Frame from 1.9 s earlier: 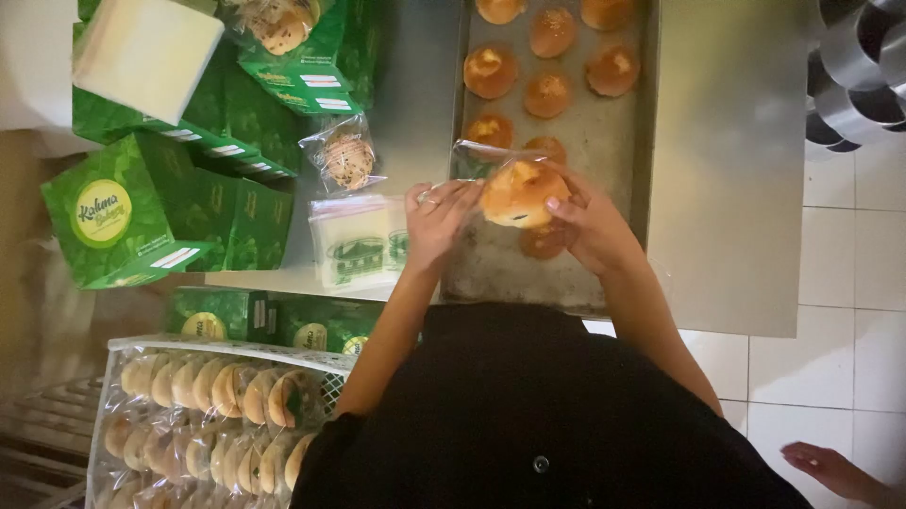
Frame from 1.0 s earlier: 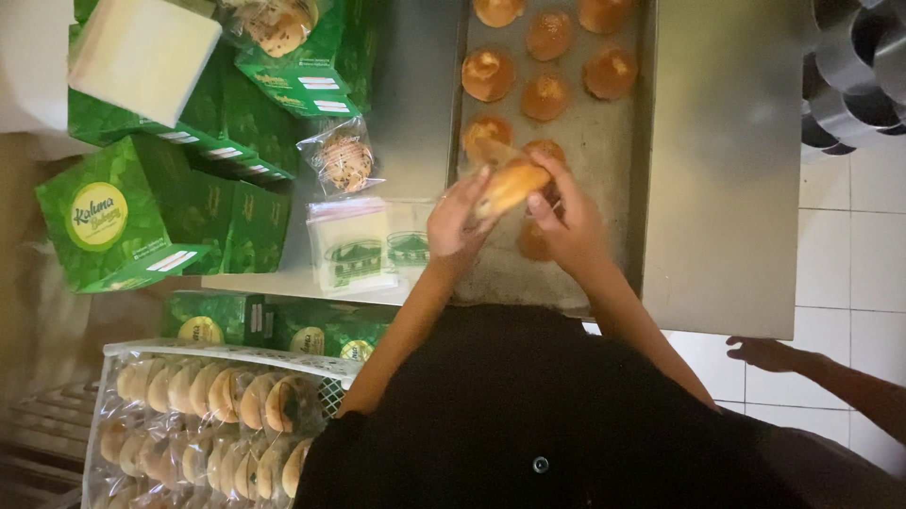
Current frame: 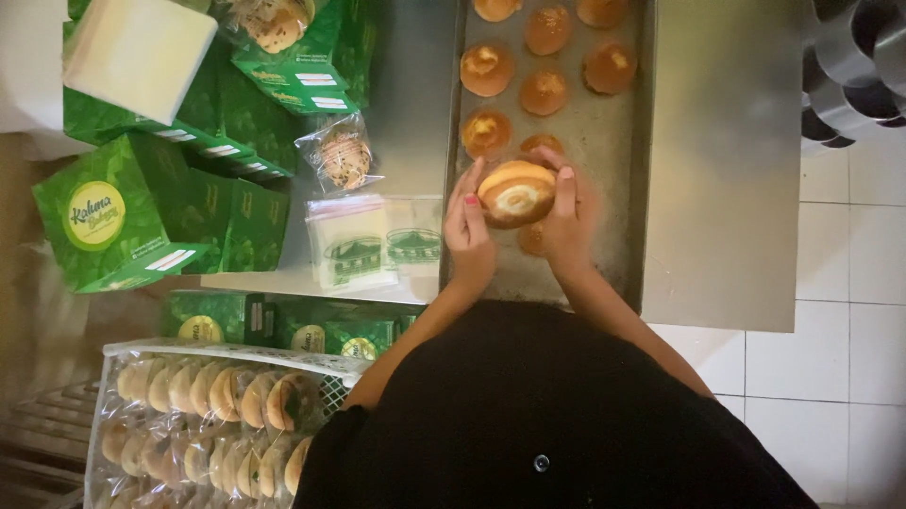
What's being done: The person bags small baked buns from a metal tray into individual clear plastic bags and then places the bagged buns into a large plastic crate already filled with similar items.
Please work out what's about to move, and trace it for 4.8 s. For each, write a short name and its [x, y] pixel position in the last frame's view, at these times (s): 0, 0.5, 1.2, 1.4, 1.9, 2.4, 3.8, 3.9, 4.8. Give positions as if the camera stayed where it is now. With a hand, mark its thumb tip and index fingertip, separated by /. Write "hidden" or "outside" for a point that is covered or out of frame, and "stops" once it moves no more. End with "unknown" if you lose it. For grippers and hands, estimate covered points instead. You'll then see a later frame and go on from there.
golden bun with cream swirl: [517, 194] [515, 194] [502, 200] [504, 199] [517, 208] [489, 212] [494, 264] [491, 264] [323, 355]
clear plastic bag with green logo: [515, 194] [515, 194] [505, 193] [507, 192] [521, 197] [495, 197] [492, 252] [489, 252] [317, 346]
left hand: [470, 194]/[479, 163] [477, 192]/[490, 162] [454, 188]/[474, 164] [455, 192]/[481, 171] [481, 197]/[493, 179] [446, 189]/[459, 173] [478, 222]/[482, 206] [470, 224]/[477, 210] [244, 360]/[261, 329]
right hand: [567, 169]/[539, 155] [556, 172]/[528, 157] [567, 173]/[537, 161] [560, 170]/[530, 171] [588, 161]/[556, 159] [616, 151]/[600, 151] [492, 202]/[493, 194] [495, 196]/[494, 189] [388, 232]/[376, 226]

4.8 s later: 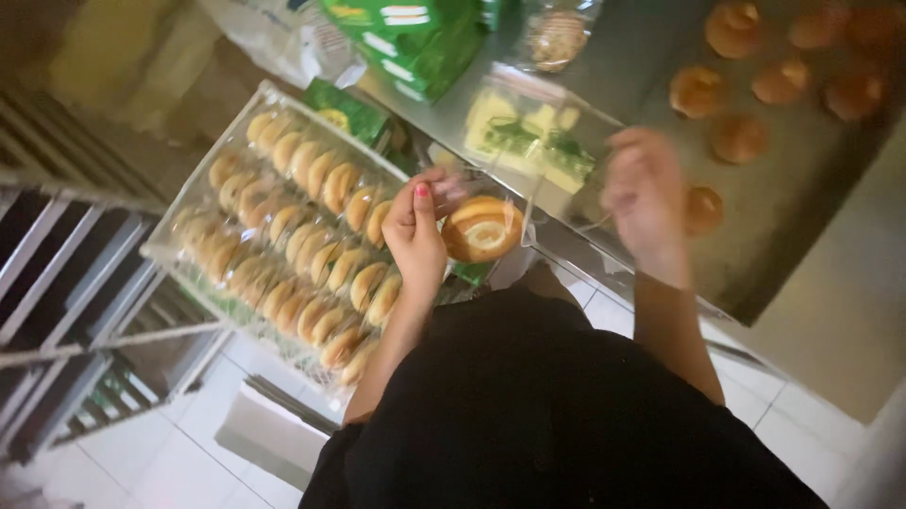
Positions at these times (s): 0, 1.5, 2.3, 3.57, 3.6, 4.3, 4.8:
golden bun with cream swirl: [481, 229] [315, 264] [301, 259] [338, 209] [339, 209] [320, 233] [347, 214]
clear plastic bag with green logo: [483, 218] [315, 260] [301, 254] [339, 205] [339, 206] [320, 233] [349, 212]
left hand: [421, 188]/[440, 174] [262, 308]/[257, 295] [241, 300]/[243, 295] [350, 254]/[360, 243] [359, 253]/[373, 240] [306, 248]/[321, 234] [346, 217]/[348, 219]
right hand: [623, 156]/[610, 145] [384, 193]/[369, 190] [373, 176]/[362, 188] [356, 193]/[352, 192] [356, 197]/[352, 197] [409, 256]/[405, 259] [518, 257]/[515, 235]

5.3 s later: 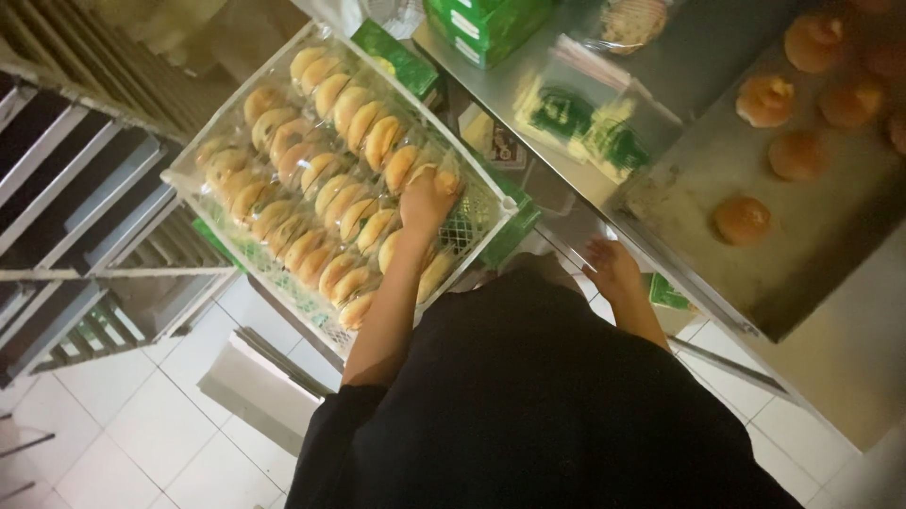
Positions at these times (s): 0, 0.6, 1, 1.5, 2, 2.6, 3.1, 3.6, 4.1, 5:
golden bun with cream swirl: [440, 182] [443, 192] [445, 203] stops
clear plastic bag with green logo: [440, 182] [443, 192] [445, 203] stops
golden bun with yellow topping: [764, 100] [764, 100] [764, 100] [764, 100] [764, 100] [764, 100] [764, 100] [764, 100] [788, 130] [787, 121]
left hand: [455, 194]/[435, 170] [450, 209]/[429, 179] [455, 214]/[420, 170] [414, 202]/[378, 179] [393, 207]/[360, 187] [540, 179]/[534, 137] [594, 179]/[589, 140] [610, 160]/[601, 130] [598, 150]/[587, 152] [595, 168]/[587, 159]
right hand: [608, 242]/[592, 238] [625, 310]/[621, 304] [614, 338]/[621, 343] [605, 302]/[616, 304] [607, 266]/[606, 256] [620, 289]/[625, 279] [711, 307]/[714, 302] [768, 225]/[760, 217] [798, 138]/[803, 132] [802, 112]/[789, 115]

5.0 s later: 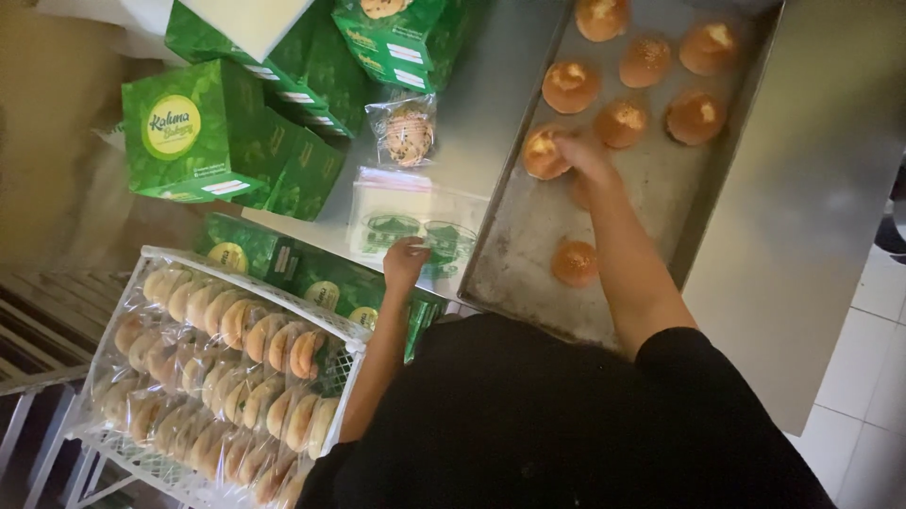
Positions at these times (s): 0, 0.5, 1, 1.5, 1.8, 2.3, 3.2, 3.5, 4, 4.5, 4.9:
golden bun with yellow topping: [546, 151] [529, 181] [512, 189] [513, 214] [518, 214] [524, 211] [537, 217] [538, 219] [549, 219] [539, 231] [523, 250]
clear plastic bag with green logo: [444, 240] [437, 240] [453, 198] [475, 205] [479, 211] [486, 205] [536, 220] [538, 223] [548, 228] [543, 226] [533, 235]
left hand: [428, 250]/[421, 243] [421, 233]/[412, 231] [443, 215]/[433, 214] [472, 217]/[470, 213] [482, 227]/[486, 204] [508, 233]/[513, 208] [498, 212]/[513, 185] [497, 217]/[515, 185] [515, 221]/[530, 187] [496, 213]/[513, 181] [488, 182]/[502, 158]
right hand: [554, 139]/[551, 141] [533, 171]/[543, 153] [544, 192]/[525, 176] [547, 203]/[529, 193] [548, 205]/[532, 196] [540, 202]/[539, 194] [574, 209]/[570, 185] [585, 209]/[569, 191] [587, 205]/[569, 193] [611, 205]/[591, 199] [604, 198]/[584, 188]

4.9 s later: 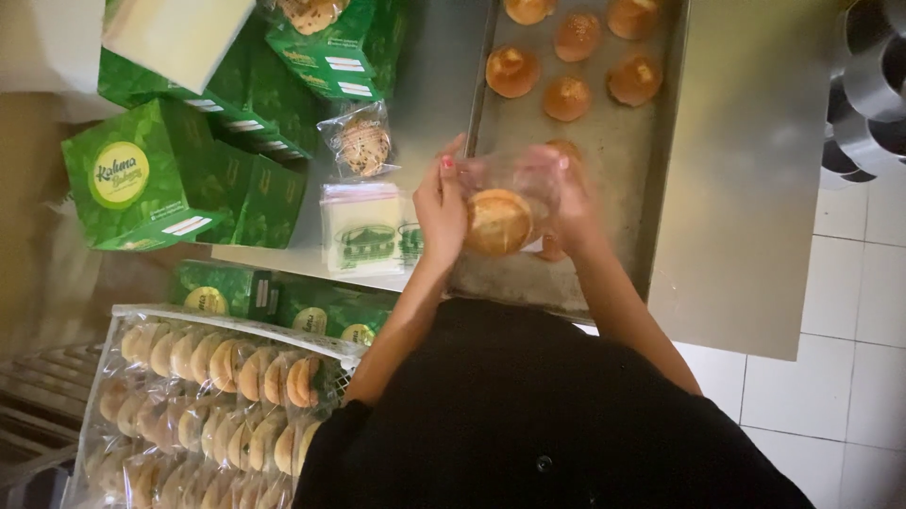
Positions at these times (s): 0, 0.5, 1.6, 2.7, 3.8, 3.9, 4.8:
golden bun with yellow topping: [497, 222] [501, 220] [528, 234] [501, 222] [496, 220] [498, 220] [508, 219]
clear plastic bag with green logo: [501, 204] [505, 199] [528, 228] [504, 209] [499, 210] [500, 212] [511, 215]
left hand: [448, 160]/[459, 138] [462, 170]/[479, 161] [521, 202]/[525, 186] [454, 184]/[466, 165] [443, 179]/[453, 161] [442, 180]/[450, 164] [443, 218]/[456, 204]
right hand: [561, 156]/[542, 153] [511, 217]/[508, 184] [535, 189]/[535, 175] [721, 146]/[712, 169] [557, 186]/[558, 168] [551, 185]/[550, 166] [593, 187]/[588, 180]

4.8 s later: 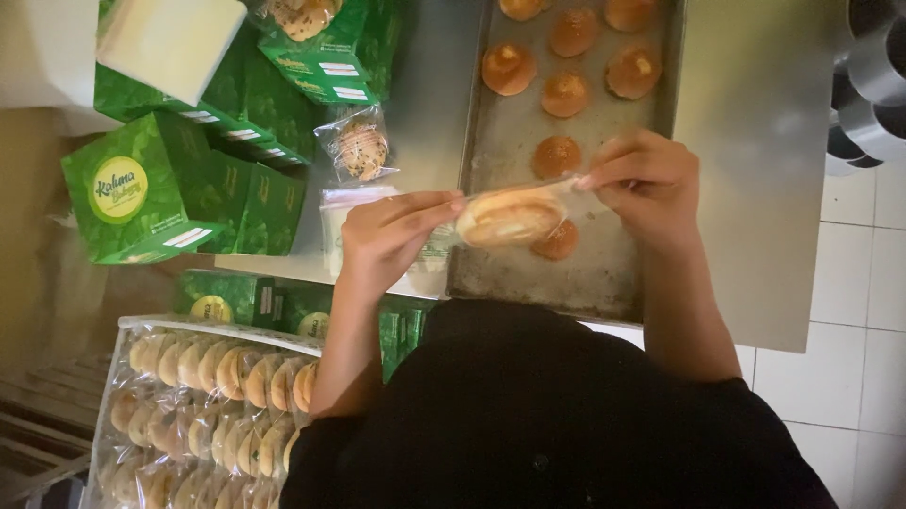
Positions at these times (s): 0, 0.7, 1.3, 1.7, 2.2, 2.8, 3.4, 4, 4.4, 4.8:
golden bun with yellow topping: [510, 218] [492, 211] [479, 219] [470, 239] [362, 283] [304, 387] [322, 355] [312, 357] [322, 385] [322, 385]
clear plastic bag with green logo: [512, 213] [495, 207] [476, 215] [464, 237] [362, 283] [305, 386] [323, 354] [314, 357] [322, 385] [322, 385]
left hand: [444, 218]/[457, 204] [420, 219]/[434, 206] [401, 205]/[396, 175] [423, 236]/[462, 229] [353, 291]/[366, 288] [317, 384]/[301, 372] [350, 351]/[324, 342] [342, 340]/[307, 334] [375, 296]/[333, 267] [414, 242]/[387, 223]
right hand: [595, 184]/[590, 176] [576, 192]/[568, 181] [539, 195]/[535, 187] [453, 289]/[451, 282] [418, 310]/[408, 300] [542, 314]/[551, 291] [567, 313]/[585, 301] [576, 324]/[583, 329] [582, 327]/[580, 331] [602, 336]/[598, 339]

